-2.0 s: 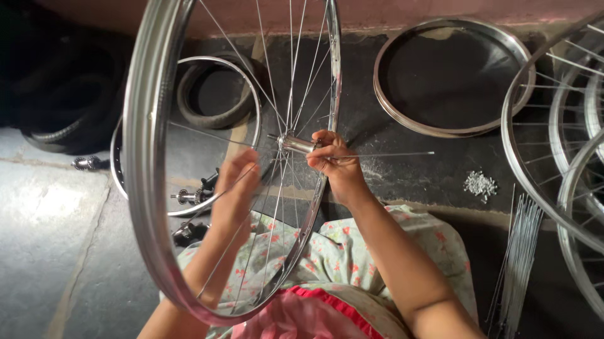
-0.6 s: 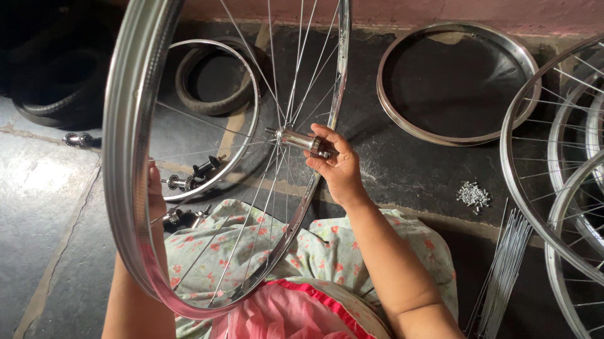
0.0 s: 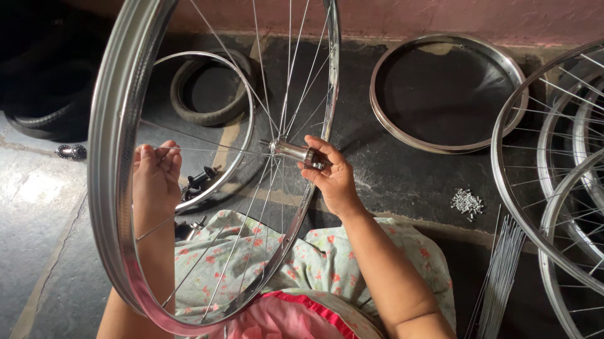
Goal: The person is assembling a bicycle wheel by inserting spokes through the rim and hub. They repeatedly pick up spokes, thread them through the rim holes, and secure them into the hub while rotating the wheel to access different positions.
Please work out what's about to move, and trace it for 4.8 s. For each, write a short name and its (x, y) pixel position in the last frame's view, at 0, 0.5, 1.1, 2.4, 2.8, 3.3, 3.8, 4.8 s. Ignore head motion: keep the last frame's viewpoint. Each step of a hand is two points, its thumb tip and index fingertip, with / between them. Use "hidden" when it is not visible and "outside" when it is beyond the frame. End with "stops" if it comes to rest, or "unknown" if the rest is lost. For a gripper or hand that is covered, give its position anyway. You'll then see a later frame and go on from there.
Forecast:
partly spoked bicycle wheel with hub: (281, 149) (281, 148) (282, 148) (282, 149) (275, 159) (279, 152) (270, 151) (210, 204)
thin steel spoke: (210, 151) (206, 142) (209, 142) (342, 164) (360, 153) (363, 152) (359, 163) hidden
left hand: (144, 146)/(153, 148) (180, 136)/(175, 128) (190, 137)/(189, 131) (80, 255)/(151, 187) (172, 279)/(142, 204) (160, 273)/(135, 200) (163, 265)/(139, 199) (90, 301)/(65, 227)
right hand: (301, 171)/(308, 141) (302, 171)/(308, 140) (303, 169)/(309, 140) (314, 161)/(316, 157) (349, 150)/(352, 151) (352, 150)/(359, 152) (340, 153)/(342, 161) (469, 284)/(510, 287)

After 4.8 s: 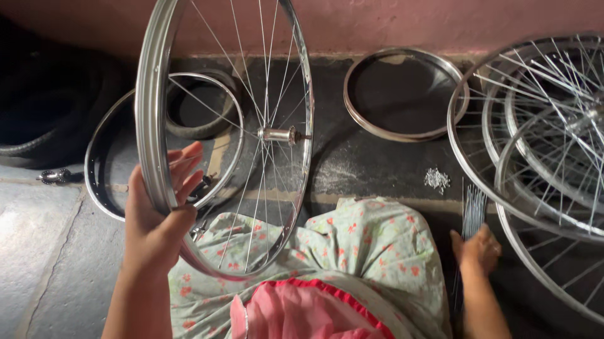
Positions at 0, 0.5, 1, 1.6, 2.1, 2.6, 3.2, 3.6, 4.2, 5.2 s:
partly spoked bicycle wheel with hub: (268, 135) (265, 149) (268, 153) (290, 145) (302, 124) (293, 118) (284, 120) (283, 121) (286, 123) (310, 145)
thin steel spoke: hidden hidden hidden (383, 129) (370, 138) (363, 140) (353, 139) (352, 139) (343, 149) (326, 142)
left hand: (187, 210)/(171, 152) (154, 222)/(136, 147) (134, 227)/(117, 156) (162, 227)/(146, 160) (176, 189)/(163, 127) (184, 182)/(167, 126) (176, 191)/(156, 136) (174, 195)/(154, 141) (178, 199)/(160, 144) (225, 268)/(211, 230)
right hand: (448, 226)/(478, 222) (479, 261)/(484, 262) (488, 259)/(485, 251) (412, 134)/(397, 131) (387, 139)/(381, 139) (374, 138)/(369, 138) (362, 141)/(357, 139) (362, 141)/(358, 138) (346, 151)/(343, 148) (346, 152)/(349, 152)

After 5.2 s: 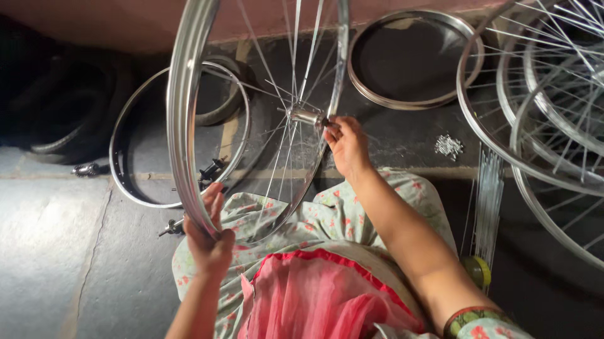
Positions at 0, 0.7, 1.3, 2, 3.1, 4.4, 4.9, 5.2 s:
partly spoked bicycle wheel with hub: (296, 113) (279, 119) (274, 116) (271, 115) (261, 113) (289, 119) (286, 127) (280, 126)
thin steel spoke: (319, 111) (310, 114) (302, 114) (212, 106) (199, 87) (226, 107) (218, 122) (214, 114)
left hand: (225, 233)/(207, 197) (238, 246)/(217, 216) (222, 122)/(230, 113) (157, 90)/(163, 90) (157, 53)/(177, 57) (170, 140)/(148, 93) (171, 159)/(155, 117) (161, 145)/(147, 105)
right hand: (340, 120)/(342, 119) (312, 114)/(319, 112) (290, 124)/(304, 109) (286, 127)/(295, 108) (284, 122)/(286, 108) (316, 132)/(308, 134) (307, 152)/(307, 146) (303, 148)/(302, 150)

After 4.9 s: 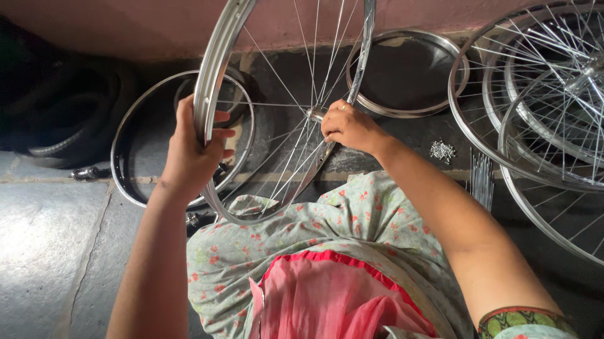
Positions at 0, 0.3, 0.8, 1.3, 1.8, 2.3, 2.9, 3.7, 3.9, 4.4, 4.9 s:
partly spoked bicycle wheel with hub: (314, 114) (310, 112) (314, 111) (321, 107) (321, 112) (321, 113) (316, 116) (315, 126) (318, 129) (326, 127) (314, 130)
thin steel spoke: (261, 105) (256, 98) (257, 98) (306, 49) (298, 54) (314, 43) (299, 48) (302, 61) (300, 59) (315, 65) (296, 71)
left hand: (217, 136)/(207, 97) (208, 124)/(200, 87) (212, 126)/(204, 87) (221, 108)/(196, 59) (249, 18)/outside outside (233, 7)/outside (228, 35)/outside (244, 34)/outside (308, 6)/(300, 6) (269, 10)/(265, 21)
right hand: (326, 141)/(327, 136) (324, 137)/(323, 139) (326, 115)/(322, 112) (322, 89)/(314, 88) (313, 93)/(307, 91) (331, 88)/(320, 81) (321, 97)/(315, 92) (322, 110)/(320, 107) (324, 111)/(321, 108) (332, 112)/(329, 108) (319, 113)/(316, 111)

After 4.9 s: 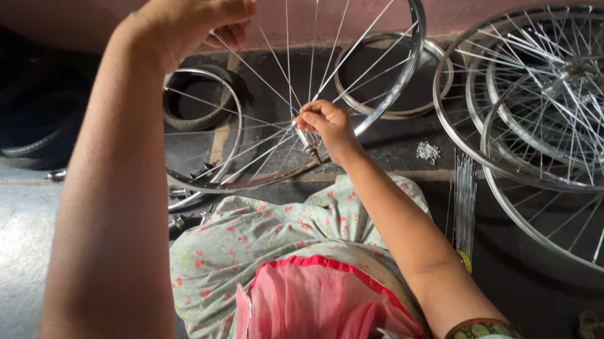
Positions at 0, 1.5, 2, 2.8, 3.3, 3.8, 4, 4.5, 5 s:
partly spoked bicycle wheel with hub: (300, 130) (302, 120) (309, 125) (318, 115) (318, 119) (315, 122) (316, 122) (307, 121) (306, 111)
thin steel spoke: (282, 71) (297, 78) (302, 113) (312, 102) (310, 110) (305, 114) (302, 104) (283, 123) hidden
left hand: (251, 7)/(248, 18) (244, 10)/(243, 26) (247, 121)/(240, 105) (259, 104)/(250, 78) (263, 119)/(253, 92) (260, 127)/(253, 97) (260, 127)/(256, 89) (254, 164)/(257, 117) (262, 194)/(261, 159)
right hand: (306, 114)/(302, 111) (315, 101)/(317, 91) (322, 117)/(315, 109) (326, 116)/(331, 102) (325, 114)/(321, 108) (326, 115)/(323, 110) (322, 111)/(318, 106) (318, 123)/(317, 113) (364, 132)/(365, 118)

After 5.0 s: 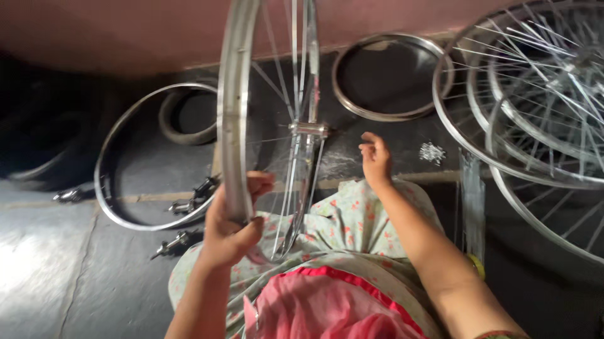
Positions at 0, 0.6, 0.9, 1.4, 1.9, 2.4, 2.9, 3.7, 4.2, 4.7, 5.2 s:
partly spoked bicycle wheel with hub: (298, 129) (299, 98) (297, 92) (287, 94) (280, 97) (294, 119) (283, 131) (256, 147) (254, 145) (261, 147) (254, 150)
left hand: (258, 218)/(255, 181) (251, 192)/(240, 149) (250, 185)/(238, 141) (246, 190)/(237, 143) (258, 184)/(256, 142) (319, 197)/(315, 163) (309, 207)/(303, 178) (287, 224)/(301, 199) (306, 193)/(309, 188) (290, 196)/(298, 191) (286, 193)/(292, 191)
right hand: (363, 141)/(363, 127) (425, 129)/(430, 133) (424, 126)/(426, 137) (419, 141)/(429, 136) (399, 140)/(397, 140) (323, 266)/(322, 261) (310, 272)/(308, 273) (310, 280)/(308, 280) (309, 286)/(305, 284) (314, 288)/(310, 285) (348, 215)/(341, 208)

